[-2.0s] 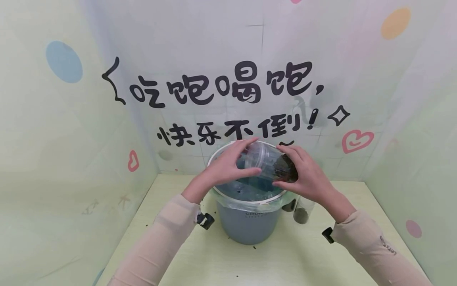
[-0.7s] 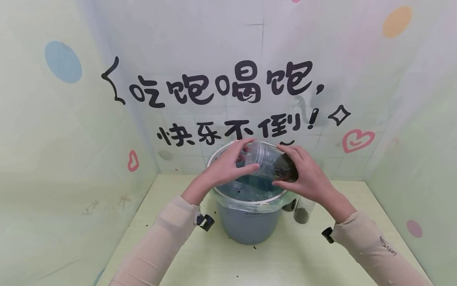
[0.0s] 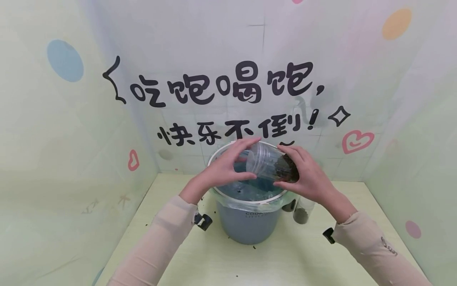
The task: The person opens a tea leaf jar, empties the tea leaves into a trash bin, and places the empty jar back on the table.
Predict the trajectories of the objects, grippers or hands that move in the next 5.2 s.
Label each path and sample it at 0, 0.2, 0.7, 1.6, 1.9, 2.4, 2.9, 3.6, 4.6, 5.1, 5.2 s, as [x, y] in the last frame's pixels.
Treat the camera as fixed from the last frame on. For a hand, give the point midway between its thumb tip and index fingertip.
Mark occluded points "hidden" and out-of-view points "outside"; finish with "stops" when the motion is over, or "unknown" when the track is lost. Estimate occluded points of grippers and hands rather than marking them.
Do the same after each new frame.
clear plastic jar lid: [253, 159] [252, 158] [250, 157] [244, 157] [240, 157] [233, 159] [222, 161] [205, 162] [186, 167] [182, 181] [181, 184]
left hand: [252, 157] [251, 156] [249, 155] [242, 156] [238, 156] [230, 157] [220, 158] [201, 159] [182, 166] [178, 179] [177, 182]

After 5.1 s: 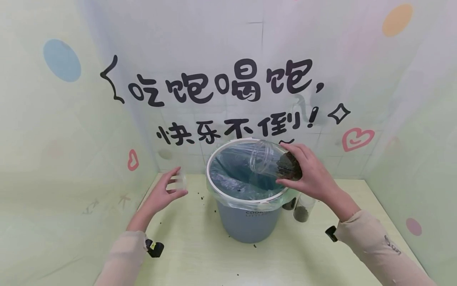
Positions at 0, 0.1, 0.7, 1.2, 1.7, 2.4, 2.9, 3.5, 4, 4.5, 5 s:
clear plastic jar lid: [181, 180] [180, 184] [175, 206] [175, 222] [173, 229] [173, 231] [173, 231] [173, 231] [173, 231] [173, 231] hidden
left hand: [177, 178] [177, 182] [173, 204] [171, 220] [170, 227] [168, 214] [170, 199] [176, 179] [187, 165] [200, 163] [204, 165]

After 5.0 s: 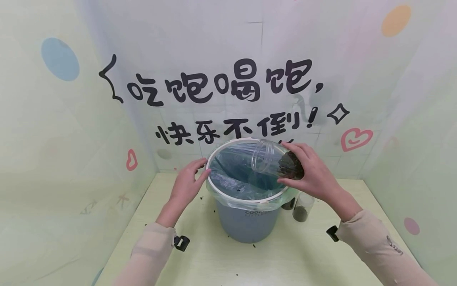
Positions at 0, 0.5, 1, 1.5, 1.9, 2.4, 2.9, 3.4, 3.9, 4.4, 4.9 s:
right hand: [273, 164] [277, 162] [279, 155] [279, 154] [277, 152] [279, 153] [279, 154] [275, 154] stops

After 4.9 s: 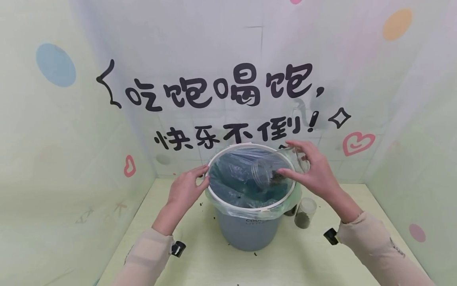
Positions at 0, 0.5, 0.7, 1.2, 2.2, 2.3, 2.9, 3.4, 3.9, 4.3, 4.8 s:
clear plastic tea jar: [279, 167] [277, 156] [277, 151] [277, 140] [278, 129] [278, 129] [277, 134] [275, 146] [273, 152] [272, 155] [274, 158]
right hand: [276, 157] [275, 146] [276, 141] [275, 127] [273, 116] [274, 117] [270, 123] [267, 132] [266, 139] [265, 140] [265, 144]

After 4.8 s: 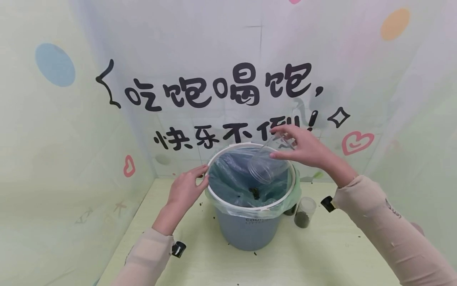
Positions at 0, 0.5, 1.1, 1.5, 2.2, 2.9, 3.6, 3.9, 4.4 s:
clear plastic tea jar: [273, 157] [276, 162] [274, 160] [273, 159] [273, 158] [276, 155] [279, 149] [282, 139] [291, 126]
right hand: [264, 143] [265, 148] [268, 148] [272, 148] [273, 151] [274, 152] [275, 148] [279, 142] [290, 127]

